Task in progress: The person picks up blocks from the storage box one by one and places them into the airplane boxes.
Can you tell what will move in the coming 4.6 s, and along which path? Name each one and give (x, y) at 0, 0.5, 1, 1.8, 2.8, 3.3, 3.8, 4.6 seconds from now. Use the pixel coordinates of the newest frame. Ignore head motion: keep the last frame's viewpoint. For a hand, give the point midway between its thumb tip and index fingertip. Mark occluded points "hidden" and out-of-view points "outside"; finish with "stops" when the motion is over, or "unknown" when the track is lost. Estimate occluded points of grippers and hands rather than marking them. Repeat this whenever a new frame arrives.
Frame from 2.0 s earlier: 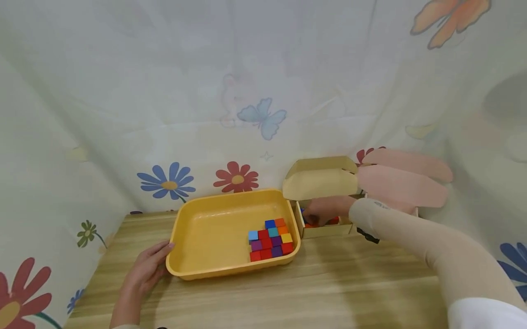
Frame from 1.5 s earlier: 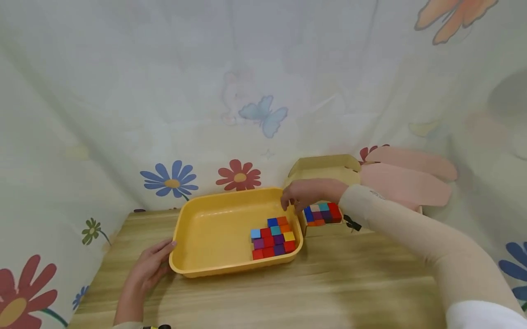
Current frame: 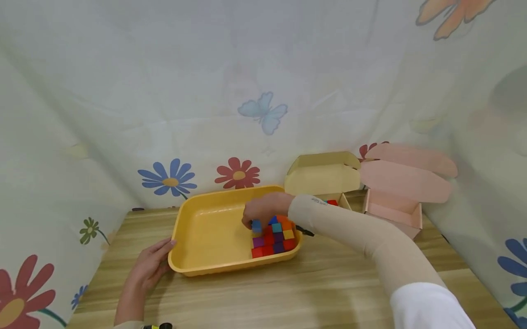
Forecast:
light blue block: (257, 227) (285, 212) (312, 207) (331, 214) (337, 216) (333, 217) (329, 219) (329, 219)
right hand: (253, 229) (280, 215) (306, 209) (324, 214) (322, 218) (321, 216) (289, 203) (261, 215)

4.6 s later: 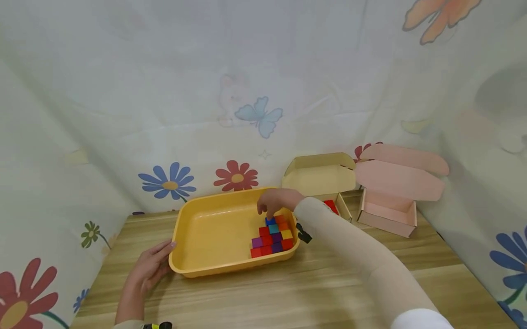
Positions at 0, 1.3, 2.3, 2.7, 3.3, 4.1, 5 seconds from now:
dark blue block: (270, 221) hidden (285, 203) (311, 200) (331, 203) hidden (335, 218)
right hand: (260, 216) (261, 225) (279, 209) (304, 205) (321, 206) (327, 214) (307, 206)

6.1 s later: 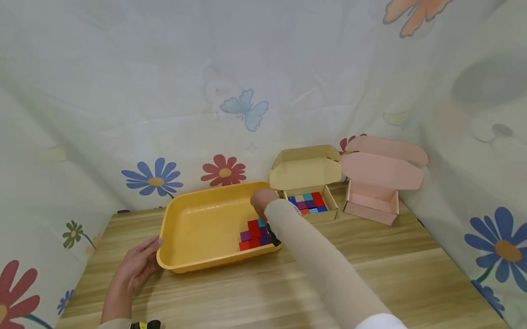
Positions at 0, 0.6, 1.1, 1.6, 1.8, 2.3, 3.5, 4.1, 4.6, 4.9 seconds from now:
orange block: hidden hidden (263, 209) (294, 196) (315, 193) (338, 191) hidden hidden (343, 204) (343, 204)
right hand: (260, 214) (257, 210) (254, 210) (290, 199) (309, 196) (343, 180) (348, 201) (338, 207) stops

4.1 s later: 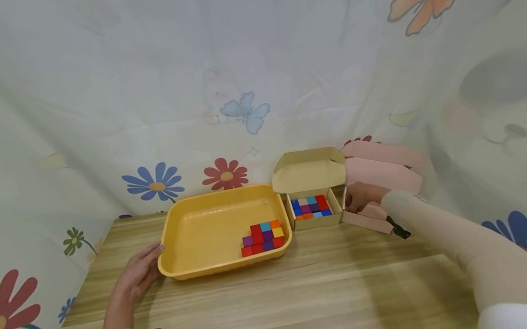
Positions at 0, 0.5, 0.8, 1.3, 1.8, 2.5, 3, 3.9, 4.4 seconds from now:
red block: (255, 228) (255, 228) (255, 228) (255, 228) (255, 228) (255, 228) (255, 228) (255, 231) (257, 215)
right hand: (343, 210) (343, 210) (342, 209) (342, 206) (328, 191) (258, 215) (247, 226) (246, 231) (252, 218)

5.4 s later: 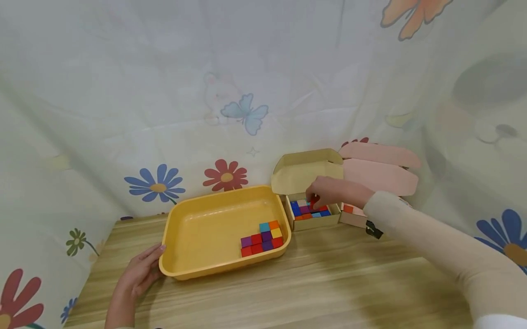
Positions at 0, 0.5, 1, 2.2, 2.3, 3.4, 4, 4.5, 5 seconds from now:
red block: (315, 201) (337, 200) (352, 193) (347, 202) stops
right hand: (305, 204) (329, 199) (344, 193) (342, 203) (343, 203) (294, 201) (242, 238) (245, 242) (244, 244)

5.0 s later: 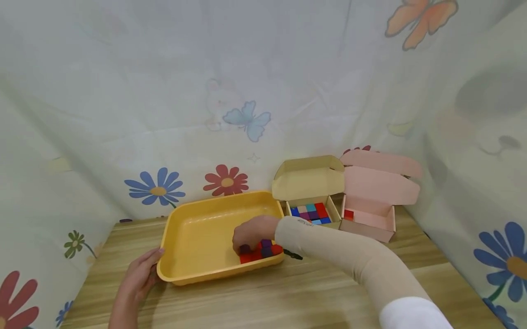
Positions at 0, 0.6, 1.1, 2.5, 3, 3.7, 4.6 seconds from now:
purple block: (245, 249) (244, 242) (256, 231) (348, 199) (353, 193) hidden (348, 204)
right hand: (242, 251) (243, 248) (254, 234) (341, 202) (345, 199) (343, 205) (345, 206)

